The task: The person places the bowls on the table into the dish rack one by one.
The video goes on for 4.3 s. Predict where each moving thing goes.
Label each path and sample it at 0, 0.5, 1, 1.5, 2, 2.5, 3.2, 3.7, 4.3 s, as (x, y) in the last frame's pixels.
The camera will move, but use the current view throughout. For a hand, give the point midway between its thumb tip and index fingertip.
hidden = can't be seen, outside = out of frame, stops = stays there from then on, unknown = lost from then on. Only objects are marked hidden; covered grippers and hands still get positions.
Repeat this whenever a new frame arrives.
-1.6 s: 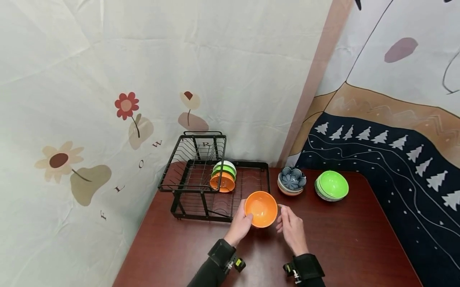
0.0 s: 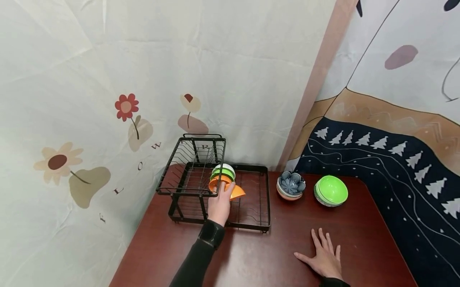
orange plastic bowl: (236, 192) (229, 187) (229, 193) (229, 193) (229, 194) (230, 193) (222, 193) stops
left hand: (233, 191) (213, 179) (220, 187) (222, 181) (220, 180) (230, 187) (229, 225) (217, 240) (216, 242)

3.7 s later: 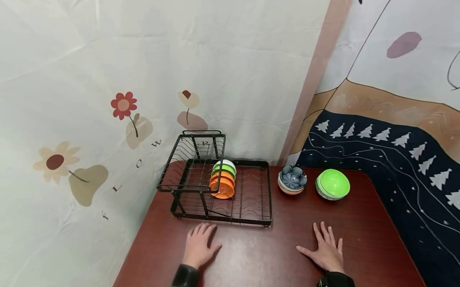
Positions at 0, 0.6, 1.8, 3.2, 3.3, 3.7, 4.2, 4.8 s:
green plastic bowl: (334, 183) (334, 183) (333, 185) (305, 209) (305, 209) (305, 207) (314, 203) (298, 201)
left hand: (219, 236) (218, 238) (218, 238) (218, 238) (218, 238) (218, 238) (218, 238) (234, 229)
right hand: (309, 237) (309, 237) (347, 195) (325, 208) (325, 207) (325, 202) (335, 204) (318, 201)

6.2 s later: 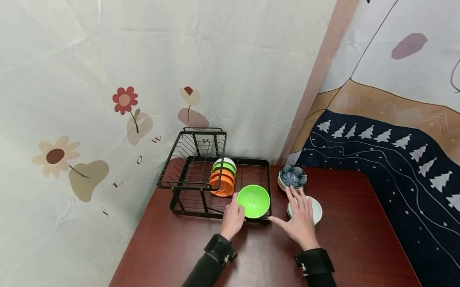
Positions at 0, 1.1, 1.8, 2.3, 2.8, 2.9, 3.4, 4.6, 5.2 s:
green plastic bowl: (254, 201) (238, 193) (230, 191) (229, 194) (229, 194) (229, 194) (229, 194) (221, 193) (221, 193)
left hand: (243, 200) (228, 191) (222, 187) (222, 188) (224, 192) (225, 192) (228, 196) (218, 232) (217, 239)
right hand: (281, 204) (318, 234) unknown

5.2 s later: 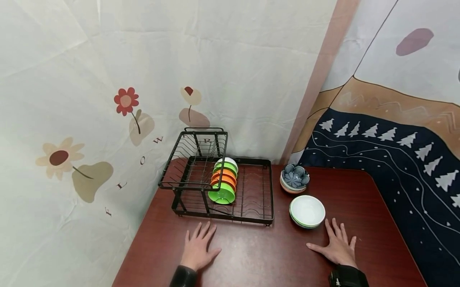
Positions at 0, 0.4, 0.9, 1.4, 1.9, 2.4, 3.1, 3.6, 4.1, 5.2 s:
white bowl: (308, 210) (308, 210) (307, 210) (312, 205) (311, 202) (288, 200) (260, 210) (251, 204) (240, 196) (233, 202)
right hand: (322, 234) (332, 222) (326, 208) (332, 206) (331, 205) (306, 199) (275, 204) (293, 197) (320, 214) (319, 231)

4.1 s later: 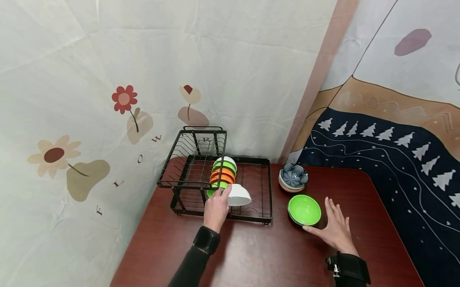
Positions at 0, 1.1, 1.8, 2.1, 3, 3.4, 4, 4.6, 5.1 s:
white bowl: (239, 195) (232, 201) (229, 202) (229, 202) (220, 200) stops
left hand: (229, 194) (223, 198) (223, 195) (226, 197) (218, 229) (217, 241) stops
right hand: (319, 213) (317, 230) unknown

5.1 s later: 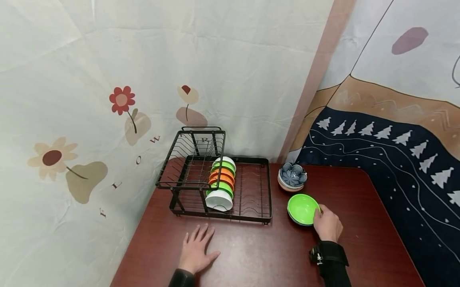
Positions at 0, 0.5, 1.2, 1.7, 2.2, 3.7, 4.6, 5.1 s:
green plastic bowl: (303, 209) (310, 203) (301, 199) (281, 200) (280, 200) (272, 203) (265, 200) (262, 197)
right hand: (321, 208) (329, 208) (319, 203) (298, 201) (297, 201) (289, 199) (306, 195) (323, 222)

